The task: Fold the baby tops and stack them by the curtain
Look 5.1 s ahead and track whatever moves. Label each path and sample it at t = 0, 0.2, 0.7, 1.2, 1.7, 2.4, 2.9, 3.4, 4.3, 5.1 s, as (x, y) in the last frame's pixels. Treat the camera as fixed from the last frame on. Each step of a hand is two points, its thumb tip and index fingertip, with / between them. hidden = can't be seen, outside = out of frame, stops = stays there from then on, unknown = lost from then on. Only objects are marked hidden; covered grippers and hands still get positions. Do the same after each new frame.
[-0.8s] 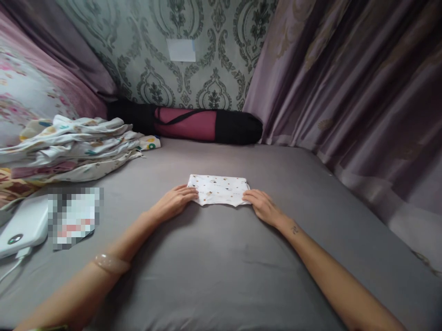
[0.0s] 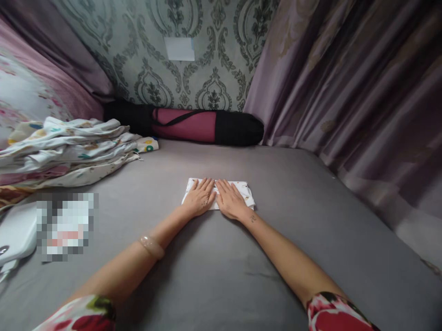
white baby top with small dots: (218, 194) (218, 194) (218, 194) (218, 194) (218, 194) (218, 194) (218, 194) (218, 194) (219, 197) (226, 199)
left hand: (215, 194)/(215, 182) (215, 194)/(215, 182) (210, 192)/(210, 182) (200, 191)/(200, 181) (194, 189)/(195, 180) (182, 182)/(187, 176) (181, 182)/(186, 176) (186, 184)/(189, 179) (191, 188)/(184, 188) (201, 182)/(194, 183)
right hand: (218, 196)/(216, 183) (218, 195)/(216, 183) (224, 194)/(224, 183) (233, 191)/(235, 180) (227, 190)/(228, 179) (199, 189)/(202, 178) (190, 189)/(194, 178) (200, 188)/(204, 176) (257, 186)/(255, 193) (241, 194)/(244, 191)

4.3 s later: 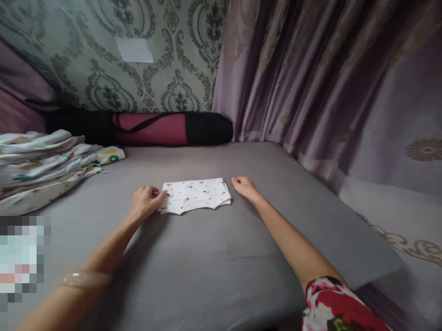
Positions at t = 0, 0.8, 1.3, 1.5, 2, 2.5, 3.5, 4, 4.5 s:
white baby top with small dots: (195, 195) (202, 194) (259, 188) (295, 187) (321, 188) (314, 191) (272, 183) stops
left hand: (166, 192)/(160, 193) (175, 183)/(169, 187) unknown
right hand: (232, 179)/(232, 186) (218, 189)/(221, 185) (273, 188)/(275, 186) (304, 188)/(307, 185) (337, 186)/(336, 182) (330, 191)/(329, 186) (279, 186)/(279, 181) (273, 188)/(273, 179) (245, 197)/(246, 183)

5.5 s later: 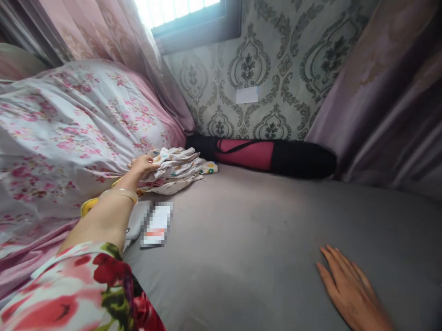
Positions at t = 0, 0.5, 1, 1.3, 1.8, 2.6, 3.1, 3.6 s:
lion-print long-sleeved baby top: (173, 159) (172, 158) (185, 151) (211, 157) (256, 183) (281, 228) (296, 229) (297, 225)
left hand: (162, 166)/(154, 164) (155, 150)/(153, 151) (180, 113)/(181, 116) (213, 106)/(208, 112) (285, 131)/(276, 134) (285, 195)/(285, 203) (277, 222)/(276, 221) (266, 196)/(261, 198)
right hand: (321, 270)/(322, 250) (320, 270)/(322, 251) (320, 269)/(321, 250) (320, 268)/(321, 251) (306, 213)/(310, 195) (320, 202)/(310, 196) (347, 205)/(339, 198) (347, 207)/(344, 200)

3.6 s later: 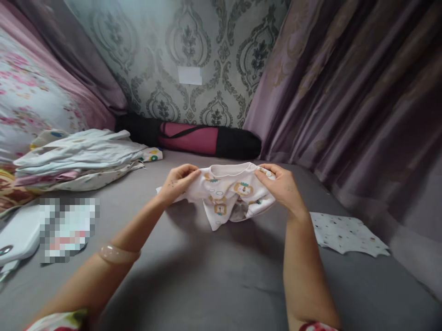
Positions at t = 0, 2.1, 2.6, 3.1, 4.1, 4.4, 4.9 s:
lion-print long-sleeved baby top: (228, 193) (216, 168) (224, 191) (213, 187) (218, 155) (221, 168) (214, 208)
left hand: (202, 172)/(200, 176) (177, 124)/(177, 130) (183, 148)/(180, 148) (191, 142)/(185, 142) (191, 122)/(187, 126) (181, 130)/(180, 134) (108, 152)/(112, 146)
right hand: (255, 172)/(256, 169) (259, 149)/(262, 152) (263, 176)/(262, 176) (260, 163)/(260, 167) (258, 132)/(258, 135) (256, 140)/(256, 139) (282, 181)/(275, 170)

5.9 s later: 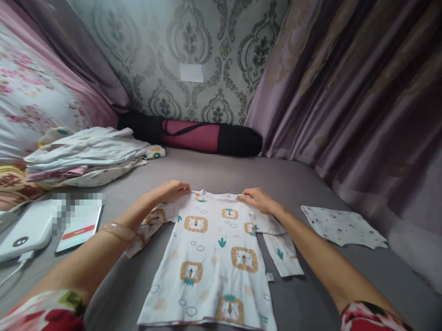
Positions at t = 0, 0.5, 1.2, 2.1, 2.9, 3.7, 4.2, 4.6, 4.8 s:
lion-print long-sleeved baby top: (213, 253) (215, 225) (214, 208) (214, 205) (216, 202) stops
left hand: (190, 191)/(189, 195) (195, 177)/(194, 180) (196, 168)/(195, 168) (212, 181)/(208, 174) (244, 184)/(242, 177) (246, 186)/(243, 178) stops
right hand: (240, 197)/(242, 201) (238, 185)/(240, 185) (237, 172)/(237, 172) (264, 187)/(268, 192) (284, 189)/(277, 185) (279, 195)/(280, 195) (291, 183)/(294, 180) (294, 194)/(289, 187) (294, 195)/(289, 190)

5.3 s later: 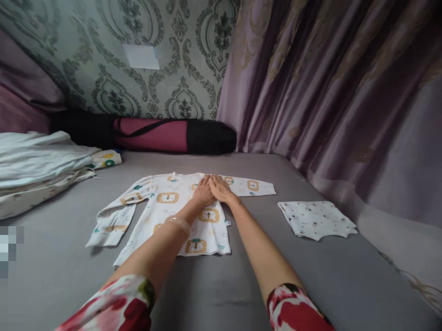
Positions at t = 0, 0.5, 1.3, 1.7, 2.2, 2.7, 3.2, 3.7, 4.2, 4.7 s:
left hand: (217, 192)/(219, 178) (221, 188)/(217, 177) (218, 183)/(215, 175) (180, 195)/(183, 186) (110, 199)/(103, 208) (99, 192)/(106, 190) (97, 192)/(104, 190) (106, 202)/(102, 202) (83, 188)/(86, 185) (72, 180)/(75, 182)
right hand: (211, 179)/(213, 175) (230, 184)/(234, 178) (248, 181)/(252, 174) (193, 186)/(199, 177) (193, 185)/(199, 176) unknown

